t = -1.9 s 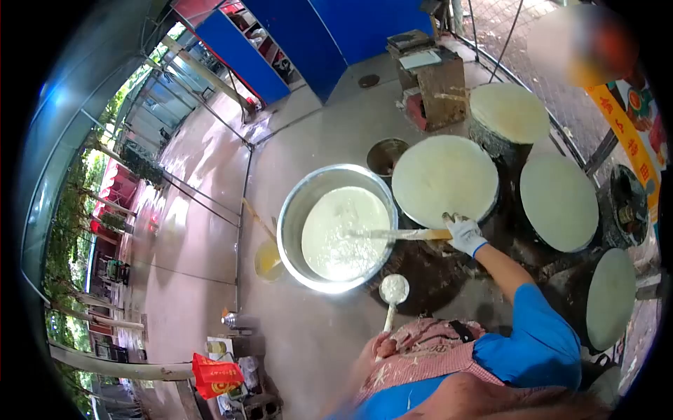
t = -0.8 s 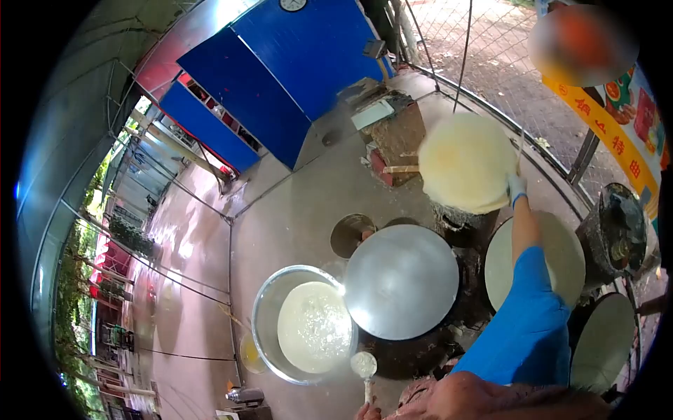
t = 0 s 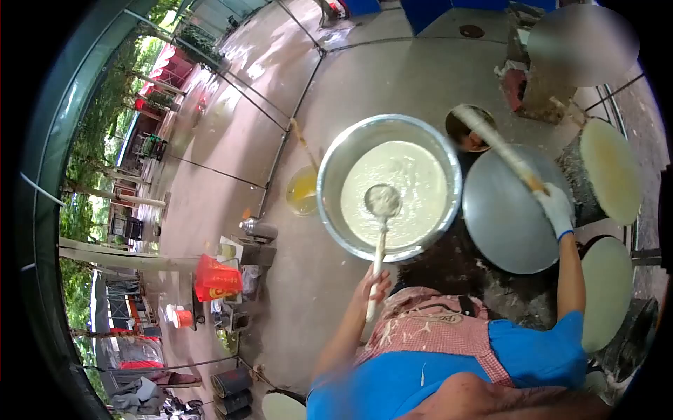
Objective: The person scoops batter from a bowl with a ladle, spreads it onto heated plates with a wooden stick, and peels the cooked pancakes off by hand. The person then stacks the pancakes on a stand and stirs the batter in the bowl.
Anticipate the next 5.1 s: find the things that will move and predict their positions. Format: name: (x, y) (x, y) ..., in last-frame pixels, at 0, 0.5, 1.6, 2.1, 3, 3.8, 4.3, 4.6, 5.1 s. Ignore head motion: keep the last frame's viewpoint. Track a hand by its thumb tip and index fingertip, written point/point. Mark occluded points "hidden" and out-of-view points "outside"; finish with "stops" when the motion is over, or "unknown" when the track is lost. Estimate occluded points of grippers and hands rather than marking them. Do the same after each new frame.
metal ladle with a batter-coated handle: (381, 239) (363, 230) (311, 191) (495, 231) (492, 184) (441, 222) (440, 220) (415, 238) (394, 253)
long flat wooden stick: (503, 150) (394, 239) (400, 216) (558, 311) (541, 195) (556, 227) (537, 211) (553, 203) (526, 212)
left hand: (378, 270)/(384, 272) (362, 239)/(356, 242) (313, 231)/(306, 243) (480, 252)/(471, 251) (467, 216)/(476, 189) (416, 258)/(422, 232) (418, 264)/(420, 238) (404, 285)/(399, 258) (390, 298)/(383, 273)
right hand: (538, 193)/(543, 188) (419, 264)/(432, 263) (423, 275)/(428, 264) (529, 362)/(536, 360) (535, 246)/(537, 244) (542, 265)/(542, 261) (546, 253)/(545, 258) (561, 241)/(559, 246) (549, 248)/(548, 251)

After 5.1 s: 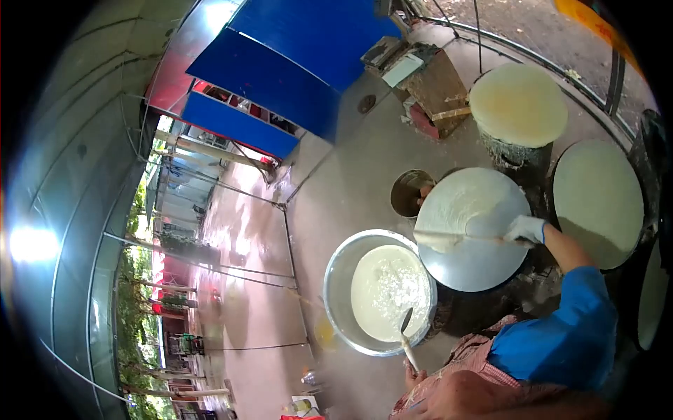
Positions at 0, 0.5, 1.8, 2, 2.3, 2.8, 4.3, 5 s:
metal ladle with a batter-coated handle: (405, 340) (405, 354) (370, 388) (373, 384) (393, 374) (415, 363) (408, 342) (434, 312)
long flat wooden stick: (468, 237) (469, 253) (474, 302) (489, 295) (460, 305) (522, 257) (494, 244) (486, 294)
left hand: (424, 371)/(407, 358) (425, 382)/(409, 370) (377, 413)/(377, 417) (381, 410)/(382, 416) (395, 401)/(395, 409) (412, 389)/(413, 394) (407, 361)/(403, 369) (440, 325)/(436, 337)
right hand: (509, 240)/(512, 242) (515, 241)/(516, 241) (483, 342)/(488, 337) (499, 328)/(504, 322) (488, 331)/(493, 323) (532, 294)/(534, 289) (527, 271)/(530, 267) (508, 334)/(514, 327)

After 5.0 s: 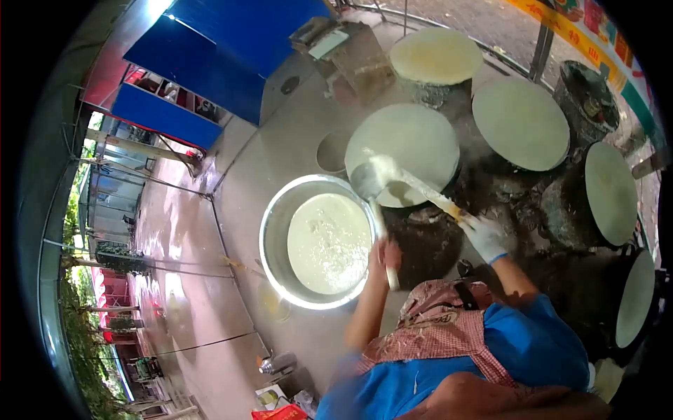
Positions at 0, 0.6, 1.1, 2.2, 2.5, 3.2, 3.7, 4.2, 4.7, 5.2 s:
metal ladle with a batter-coated handle: (377, 215) (439, 263) (554, 237) (593, 169) (587, 165) (553, 216) (550, 281) (515, 403) outside outside
long flat wooden stick: (426, 191) (523, 178) (629, 263) (614, 210) (596, 197) (616, 218) (591, 324) outside outside outside
left hand: (388, 228)/(387, 242) (425, 288)/(427, 297) (544, 246)/(541, 255) (593, 182)/(588, 179) (580, 176)/(575, 181) (540, 222)/(531, 226) (538, 282)/(532, 276) (519, 389)/(520, 384) (490, 411)/(496, 407) (461, 408)/(455, 408)
right hand: (461, 226)/(464, 220) (529, 222)/(535, 217) (613, 302)/(616, 301) (604, 246)/(604, 248) (593, 249)/(590, 246) (605, 253)/(605, 255) (560, 354)/(560, 351) outside (364, 419)/outside outside

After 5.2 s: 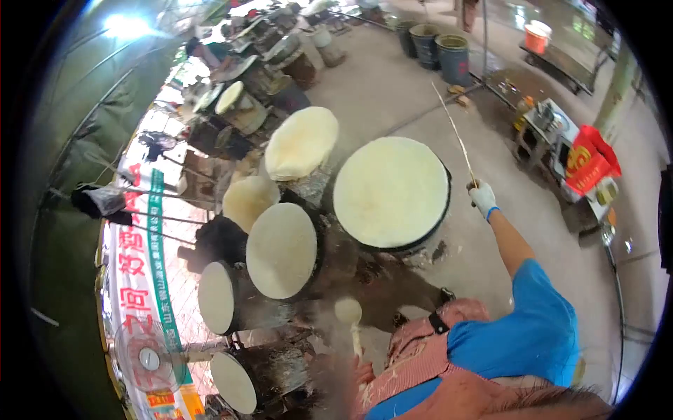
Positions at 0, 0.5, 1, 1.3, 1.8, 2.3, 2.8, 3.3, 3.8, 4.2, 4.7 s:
metal ladle with a batter-coated handle: (354, 331) (346, 353) (306, 365) (294, 390) (291, 416) outside outside outside outside outside outside
long flat wooden stick: (457, 136) (426, 145) (313, 249) (256, 303) (245, 362) (253, 410) outside outside outside outside outside
large thin round pancake: (233, 382) (233, 382) (233, 382) (233, 382) (233, 382) (231, 384) (211, 391) outside outside outside outside
left hand: (357, 355)/(359, 367) (347, 374)/(352, 384) (312, 383)/(317, 394) (309, 398)/(311, 408) outside outside outside outside outside outside outside
right hand: (472, 189)/(470, 189) (449, 192)/(446, 186) (355, 253)/(357, 248) (288, 310)/(292, 302) (255, 344)/(253, 338) (247, 385)/(242, 384) (194, 390)/(192, 388) outside outside outside outside

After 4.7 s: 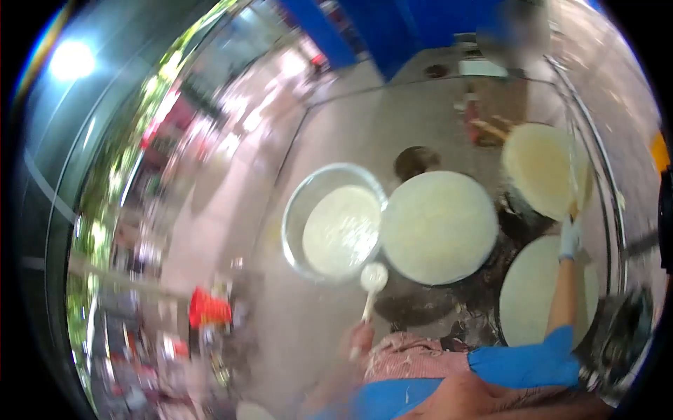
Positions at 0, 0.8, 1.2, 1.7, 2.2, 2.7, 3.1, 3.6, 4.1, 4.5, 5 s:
metal ladle with a batter-coated handle: (369, 300) (318, 267) (219, 220) (234, 221) (407, 372) outside outside (537, 398) (532, 391) (526, 387) (492, 370)
long flat wooden stick: (573, 173) (329, 267) (276, 220) (298, 235) (416, 391) outside outside outside outside outside outside
left hand: (359, 319)/(367, 320) (317, 273)/(315, 275) (219, 231)/(217, 237) (232, 231)/(229, 234) (391, 365)/(389, 372) outside outside (508, 390)/(529, 391) (499, 388)/(519, 386) (488, 388)/(511, 382) (451, 379)/(471, 368)
right hand: (564, 211)/(574, 207) (343, 281)/(354, 281) (301, 261)/(308, 254) (318, 279)/(331, 275) outside outside outside outside outside outside outside

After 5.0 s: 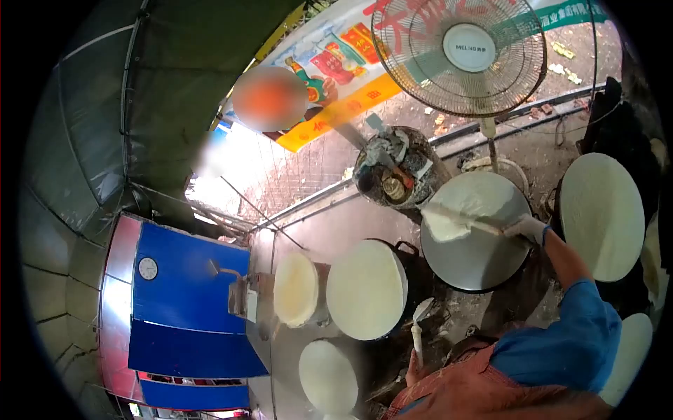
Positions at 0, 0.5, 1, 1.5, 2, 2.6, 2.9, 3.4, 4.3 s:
metal ladle with a batter-coated handle: (416, 332) (415, 342) (414, 353) (406, 361) (384, 384) (401, 376) (423, 365) (426, 353) (411, 329)
long flat wooden stick: (468, 222) (478, 249) (482, 249) (536, 270) (493, 302) (451, 296) (502, 265) (521, 207) (498, 242)
left hand: (425, 367)/(413, 353) (426, 371)/(416, 359) (426, 381)/(415, 370) (410, 392)/(401, 378) (385, 414)/(387, 407) (396, 409)/(404, 394) (413, 399)/(422, 384) (419, 389)/(425, 386) (407, 352)/(403, 362)
right hand: (511, 235)/(510, 234) (527, 246)/(524, 243) (528, 229)/(526, 230) (590, 277)/(590, 279) (503, 339)/(506, 334) (489, 325)/(494, 321) (511, 304)/(513, 298) (522, 249)/(522, 245) (531, 271)/(535, 270)

